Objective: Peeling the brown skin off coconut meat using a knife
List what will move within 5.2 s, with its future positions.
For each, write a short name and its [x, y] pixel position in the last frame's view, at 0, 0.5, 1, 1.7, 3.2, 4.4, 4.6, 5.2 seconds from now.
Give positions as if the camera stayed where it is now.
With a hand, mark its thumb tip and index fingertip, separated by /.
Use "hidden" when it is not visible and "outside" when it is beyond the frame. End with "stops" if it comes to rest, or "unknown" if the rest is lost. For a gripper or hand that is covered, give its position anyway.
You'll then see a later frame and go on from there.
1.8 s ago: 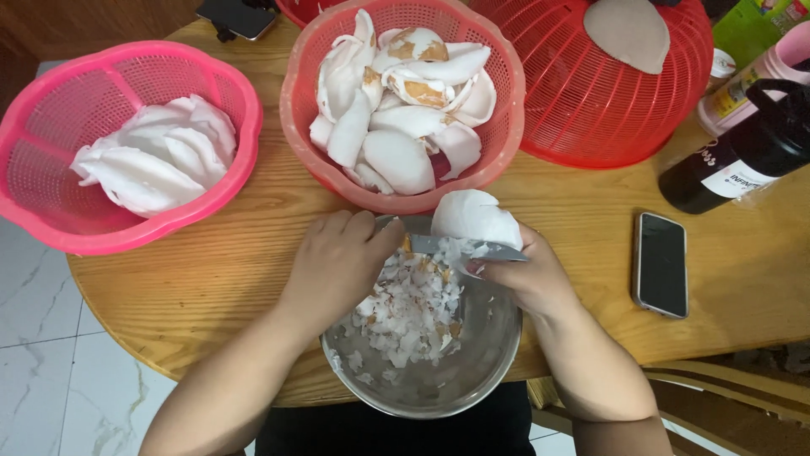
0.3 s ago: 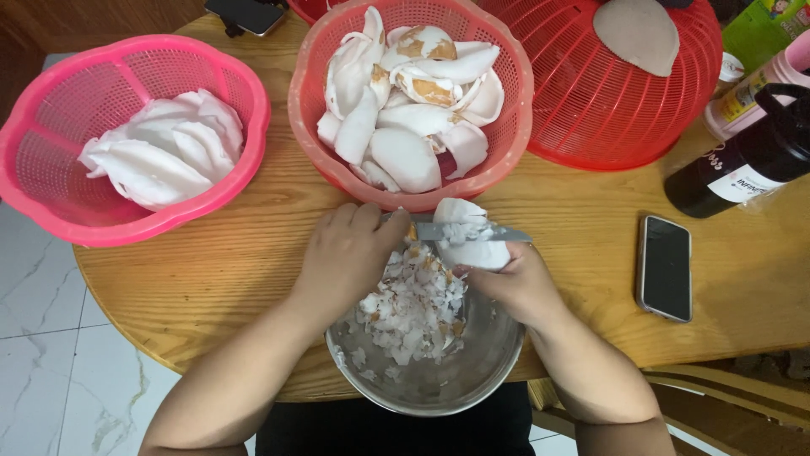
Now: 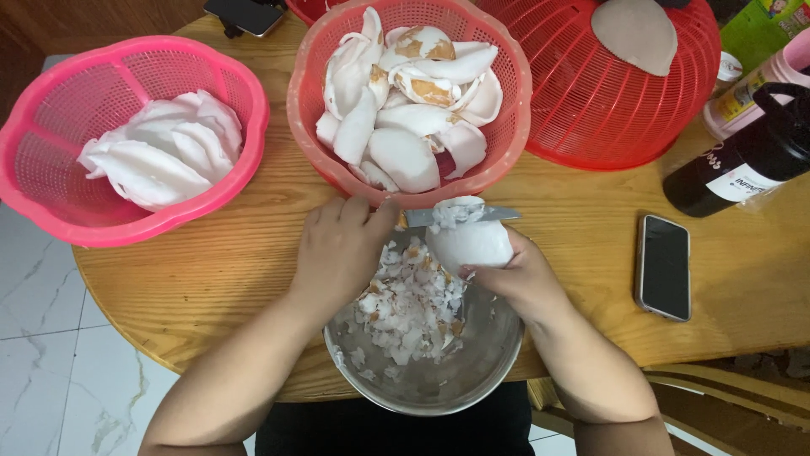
small knife with orange handle: [437, 217] [453, 248] [449, 238] [449, 240] [455, 257] [419, 210] [417, 209] [449, 243]
curved piece of white coconut meat: [470, 236] [485, 218] [482, 221] [484, 222] [477, 232] [489, 229] [489, 227] [506, 204]
left hand: [381, 218]/[392, 211] [391, 238]/[406, 236] [386, 226]/[406, 225] [392, 233]/[403, 231] [412, 268]/[409, 250] [391, 238]/[393, 214] [389, 237]/[393, 210] [404, 259]/[410, 238]
right hand: [467, 269]/[466, 240] [475, 257]/[492, 216] [475, 258]/[488, 213] [482, 261]/[488, 220] [471, 272]/[473, 244] [487, 269]/[499, 240] [485, 268]/[492, 243] [492, 242]/[508, 208]

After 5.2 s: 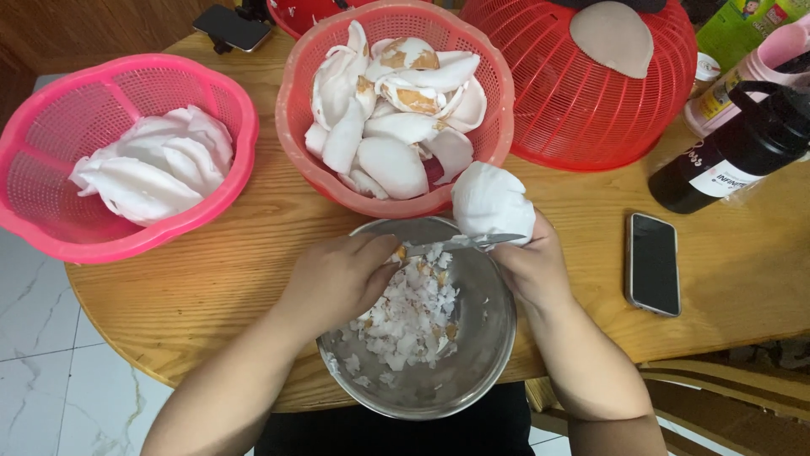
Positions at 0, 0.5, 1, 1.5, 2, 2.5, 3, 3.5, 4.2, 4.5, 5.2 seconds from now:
small knife with orange handle: [437, 247] [428, 237] [446, 252] [415, 225] [434, 241] [447, 254] [452, 267] [440, 249] [449, 259] [442, 248] [426, 232]
curved piece of white coconut meat: [492, 206] [497, 203] [498, 203] [507, 203] [486, 231] [495, 217] [465, 234] [494, 223] [467, 236] [493, 224] [452, 237]
left hand: [393, 265]/[398, 243] [395, 258]/[399, 237] [402, 270]/[408, 250] [389, 251]/[392, 230] [397, 261]/[398, 251] [408, 268]/[401, 249] [412, 268]/[403, 253] [399, 260]/[392, 243] [408, 269]/[398, 255] [402, 263]/[395, 245] [385, 251]/[380, 232]
right hand: [481, 244]/[495, 210] [483, 237]/[502, 203] [526, 207]/[500, 183] [552, 194]/[518, 171] [519, 227]/[496, 204] [527, 219]/[508, 202] [493, 234]/[476, 225] [519, 222]/[486, 195] [474, 239]/[447, 198] [509, 246]/[478, 188] [458, 246]/[432, 210]

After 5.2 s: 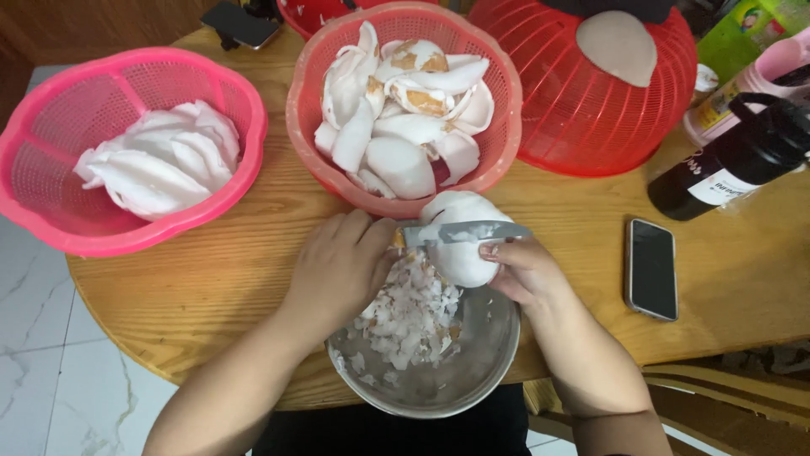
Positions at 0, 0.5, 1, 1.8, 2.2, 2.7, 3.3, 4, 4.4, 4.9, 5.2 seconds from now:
small knife with orange handle: [438, 233] [456, 262] [422, 239] [435, 255] [439, 255] [446, 257] [446, 257] [427, 231] [450, 260] [443, 252] [423, 225]
curved piece of white coconut meat: [464, 238] [499, 228] [491, 264] [487, 230] [482, 237] [465, 249] [458, 259] [473, 257] [489, 223] [478, 235] [460, 265]
left hand: [397, 250]/[391, 231] [418, 264]/[418, 264] [393, 244]/[389, 270] [405, 267]/[397, 250] [410, 263]/[402, 250] [417, 267]/[408, 252] [417, 265]/[408, 254] [394, 249]/[387, 238] [419, 269]/[409, 260] [414, 259]/[403, 248] [392, 241]/[385, 229]
right hand: [471, 247]/[445, 211] [531, 239]/[496, 193] [512, 290]/[480, 229] [484, 272]/[483, 232] [482, 279]/[476, 238] [467, 287]/[459, 244] [465, 297]/[453, 261] [468, 285]/[461, 248] [483, 261]/[490, 203] [476, 272]/[477, 219] [463, 301]/[457, 254]

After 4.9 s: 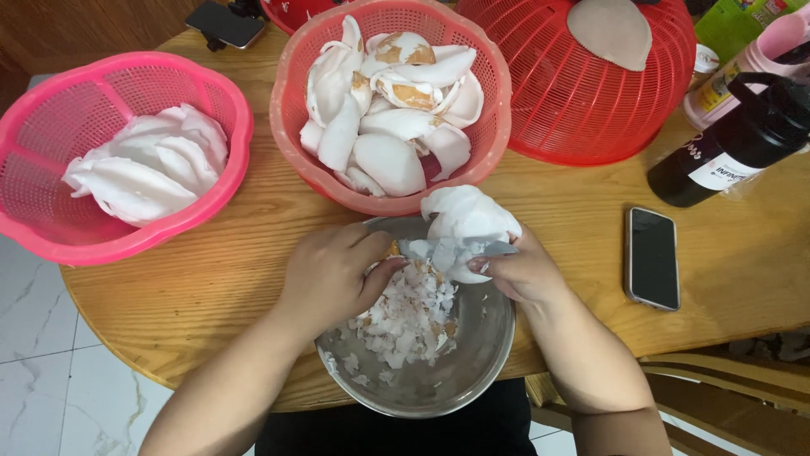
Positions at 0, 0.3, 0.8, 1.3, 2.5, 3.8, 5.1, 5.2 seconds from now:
small knife with orange handle: [429, 250] [409, 223] [434, 254] [424, 242] [418, 226] [452, 259] [443, 254] [442, 254]
curved piece of white coconut meat: [468, 229] [450, 261] [478, 221] [460, 238] [450, 244] [462, 236] [456, 240] [455, 240]
left hand: [400, 259]/[389, 248] [376, 241]/[370, 228] [403, 265]/[392, 257] [397, 254]/[387, 241] [390, 246]/[379, 233] [418, 274]/[414, 258] [409, 266]/[403, 252] [408, 266]/[402, 252]
right hand: [468, 267]/[467, 214] [455, 297]/[447, 250] [467, 264]/[475, 233] [445, 276]/[444, 249] [432, 271]/[439, 244] [449, 254]/[462, 256] [440, 275]/[438, 258] [440, 274]/[438, 257]

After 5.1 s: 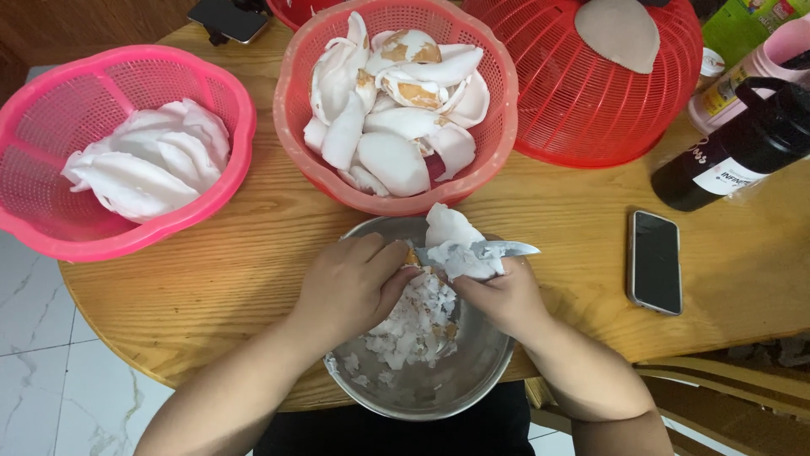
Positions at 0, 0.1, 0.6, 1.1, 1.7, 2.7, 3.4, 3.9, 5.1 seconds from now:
small knife with orange handle: [447, 255] [446, 255] [443, 249] [445, 259] [443, 252] [437, 246] [440, 255] [426, 239] [425, 254]
curved piece of white coconut meat: [459, 241] [459, 241] [452, 241] [463, 234] [465, 242] [463, 266] [466, 271] [462, 278] [494, 240]
left hand: [413, 267]/[407, 252] [412, 266]/[406, 252] [407, 263]/[402, 249] [412, 269]/[404, 259] [408, 265]/[400, 250] [398, 262]/[393, 249] [398, 267]/[394, 252] [390, 253]/[389, 240] [386, 261]/[392, 258]
right hand: [443, 276]/[441, 259] [443, 275]/[441, 258] [437, 273]/[436, 256] [438, 267]/[444, 239] [447, 277]/[450, 250] [445, 296]/[445, 237] [458, 300]/[457, 243] [469, 310]/[464, 255] [470, 260]/[503, 190]

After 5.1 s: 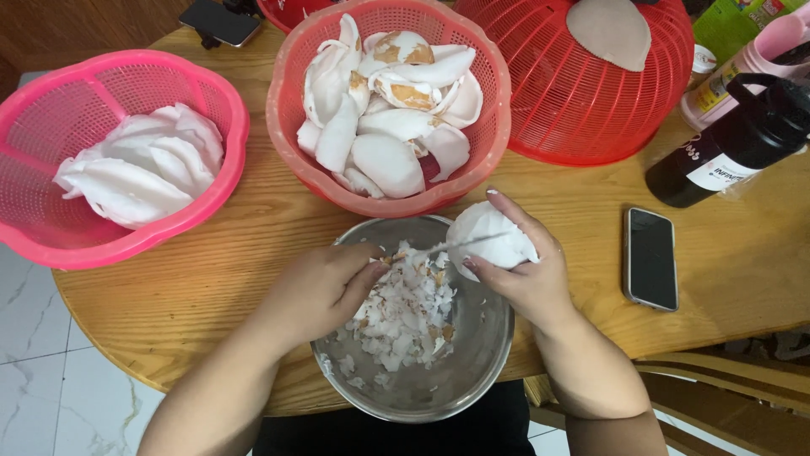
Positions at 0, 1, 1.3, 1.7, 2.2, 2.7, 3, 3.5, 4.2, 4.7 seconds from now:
small knife with orange handle: [420, 255] [421, 250] [432, 255] [428, 249] [425, 243] [413, 230] [422, 255] [426, 251] [435, 255] [411, 226]
curved piece of white coconut meat: [489, 239] [483, 229] [487, 224] [490, 224] [478, 229] [474, 242] [472, 228] [475, 223] [468, 229] [467, 239]
left hand: [380, 262]/[387, 259] [381, 266]/[383, 249] [394, 273]/[389, 248] [390, 266]/[385, 247] [386, 257]/[379, 242] [376, 251]/[371, 234] [382, 271]/[378, 253] [388, 267]/[384, 250] [403, 268]/[395, 253] [374, 252]/[368, 236]
right hand: [465, 260]/[497, 190] [466, 255]/[471, 240] [476, 246]/[488, 201] [475, 242]/[486, 205] [463, 253]/[471, 211] [466, 272]/[471, 238] [461, 266]/[478, 193] [460, 258]/[474, 205] [453, 263]/[462, 209] [446, 270]/[451, 228]

